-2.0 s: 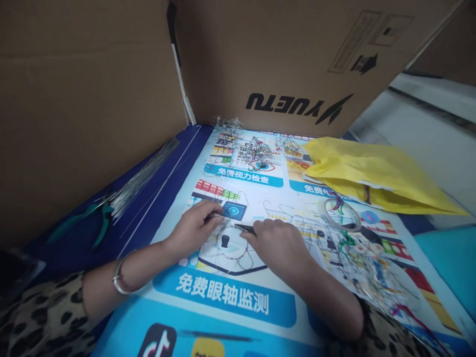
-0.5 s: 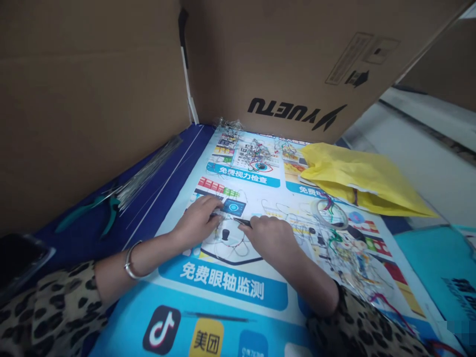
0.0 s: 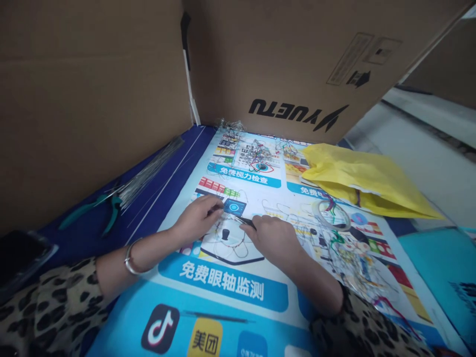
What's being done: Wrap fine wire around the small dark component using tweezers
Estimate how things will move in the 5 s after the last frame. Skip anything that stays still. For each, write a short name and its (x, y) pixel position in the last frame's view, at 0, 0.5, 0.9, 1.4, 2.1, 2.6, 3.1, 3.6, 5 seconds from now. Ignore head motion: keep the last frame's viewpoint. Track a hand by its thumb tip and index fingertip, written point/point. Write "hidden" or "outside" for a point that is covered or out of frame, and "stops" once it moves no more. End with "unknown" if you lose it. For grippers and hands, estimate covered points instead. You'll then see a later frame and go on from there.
left hand: (220, 211)/(224, 208) (221, 210)/(224, 212) (218, 210)/(220, 213) (218, 212)/(218, 212) (218, 224)/(228, 217) (215, 233)/(229, 220) (217, 227)/(227, 214) (217, 227)/(228, 216) (211, 192)/(212, 186)
right hand: (243, 225)/(255, 228) (239, 224)/(252, 227) (239, 223)/(253, 227) (240, 225)/(253, 227) (238, 232)/(251, 227) (238, 234)/(250, 227) (239, 232)/(250, 226) (239, 230)/(250, 225) (241, 228)/(253, 226)

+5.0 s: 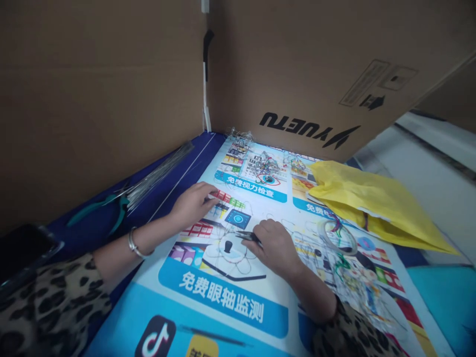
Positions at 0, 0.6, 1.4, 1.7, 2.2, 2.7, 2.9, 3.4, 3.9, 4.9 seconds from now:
dark needle-nose pliers with yellow handles: (251, 236) (251, 236) (263, 231) (270, 248) (277, 266) (266, 265) (265, 265) (263, 267) (261, 268) (255, 265)
flower-shaped silver wire frame: (234, 248) (234, 247) (234, 245) (231, 258) (251, 264) (248, 262) (248, 262) (245, 263) (245, 265) (238, 265)
left hand: (218, 201)/(219, 195) (217, 197)/(216, 199) (234, 213)/(233, 213) (238, 225)/(235, 225) (256, 253)/(259, 261) (253, 250)/(245, 259) (252, 245)/(244, 259) (252, 248)/(243, 261) (253, 252)/(241, 263) (246, 257)/(243, 269)
right hand: (244, 241)/(257, 240) (245, 241)/(257, 240) (257, 237)/(270, 233) (262, 255)/(281, 244) (276, 270)/(291, 260) (270, 267)/(280, 261) (269, 270)/(278, 260) (270, 267)/(276, 261) (272, 268)/(273, 261) (249, 276)/(267, 272)

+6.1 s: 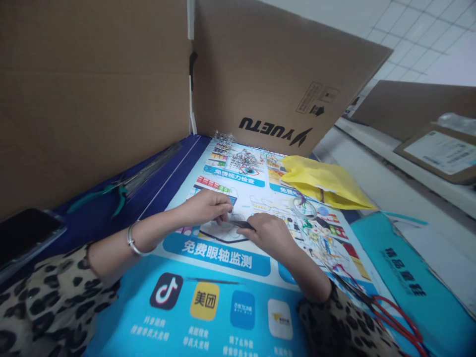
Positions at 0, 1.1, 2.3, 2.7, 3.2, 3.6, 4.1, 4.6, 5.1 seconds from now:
dark needle-nose pliers with yellow handles: (245, 225) (239, 227) (237, 229) (238, 233) (245, 226) (243, 223) (245, 216) stops
left hand: (232, 209)/(229, 218) (235, 209)/(233, 218) (235, 210)/(229, 220) (232, 219)/(232, 224) (230, 205)/(226, 213) (231, 209)/(227, 217) (230, 197)/(231, 204) (219, 195)/(217, 200) (221, 202)/(218, 206)
right hand: (239, 230)/(251, 230) (246, 228)/(248, 223) (234, 235)/(246, 235) (233, 238)/(245, 243) (237, 229)/(247, 233) (237, 225)/(246, 234) (240, 219)/(247, 227) (241, 215)/(250, 220) (241, 216)/(251, 220)

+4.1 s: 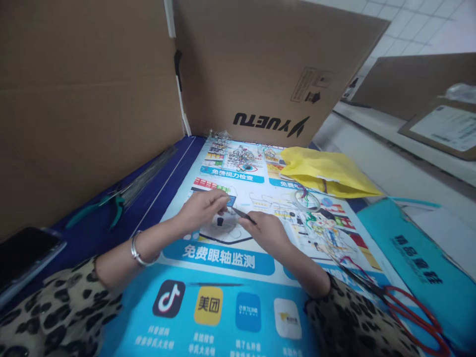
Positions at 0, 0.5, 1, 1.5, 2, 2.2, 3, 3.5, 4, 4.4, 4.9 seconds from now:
left hand: (226, 198)/(228, 204) (216, 196)/(215, 202) (219, 203)/(217, 207) (218, 203)/(216, 209) (219, 204)/(217, 208) (220, 205)/(218, 209) (218, 207)/(217, 211) (218, 204)/(218, 207) (228, 203)/(228, 209) (226, 203)/(229, 206) (219, 200)/(217, 204)
right hand: (240, 218)/(248, 226) (241, 214)/(251, 218) (241, 215)/(252, 218) (242, 217)/(253, 220) (244, 217)/(255, 221) (249, 218)/(260, 223) (246, 221)/(259, 226) (246, 218)/(259, 224) (240, 211)/(254, 216) (239, 213)/(252, 219) (244, 216)/(256, 220)

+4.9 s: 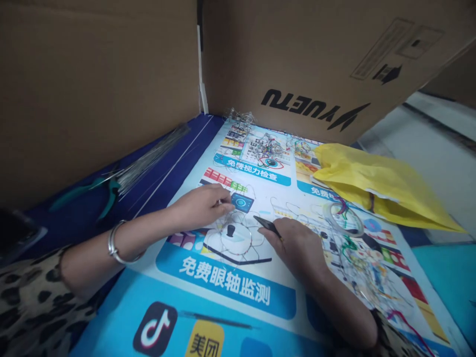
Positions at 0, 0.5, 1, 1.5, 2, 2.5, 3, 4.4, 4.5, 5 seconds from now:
left hand: (232, 206)/(228, 209) (237, 218)/(228, 217) (237, 218)/(228, 221) (238, 214)/(226, 216) (240, 212)/(229, 214) (243, 218)/(232, 220) (244, 220)/(231, 220) (243, 226)/(241, 220) stops

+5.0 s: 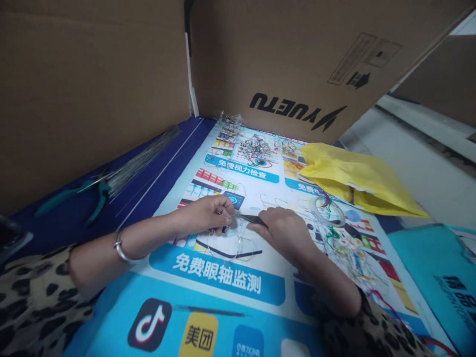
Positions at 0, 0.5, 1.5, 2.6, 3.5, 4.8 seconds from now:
dark needle-nose pliers with yellow handles: (254, 219) (258, 215) (259, 221) (283, 205) (258, 229) (250, 226)
left hand: (234, 221)/(232, 217) (236, 220)/(234, 217) (235, 219)/(229, 216) (231, 210)/(226, 208) (230, 211)/(225, 210) (234, 218)/(228, 215)
right hand: (251, 225)/(264, 225) (253, 221)/(268, 223) (255, 226)/(270, 230) (281, 202)/(268, 211) (253, 234)/(266, 232) (256, 229)/(263, 225)

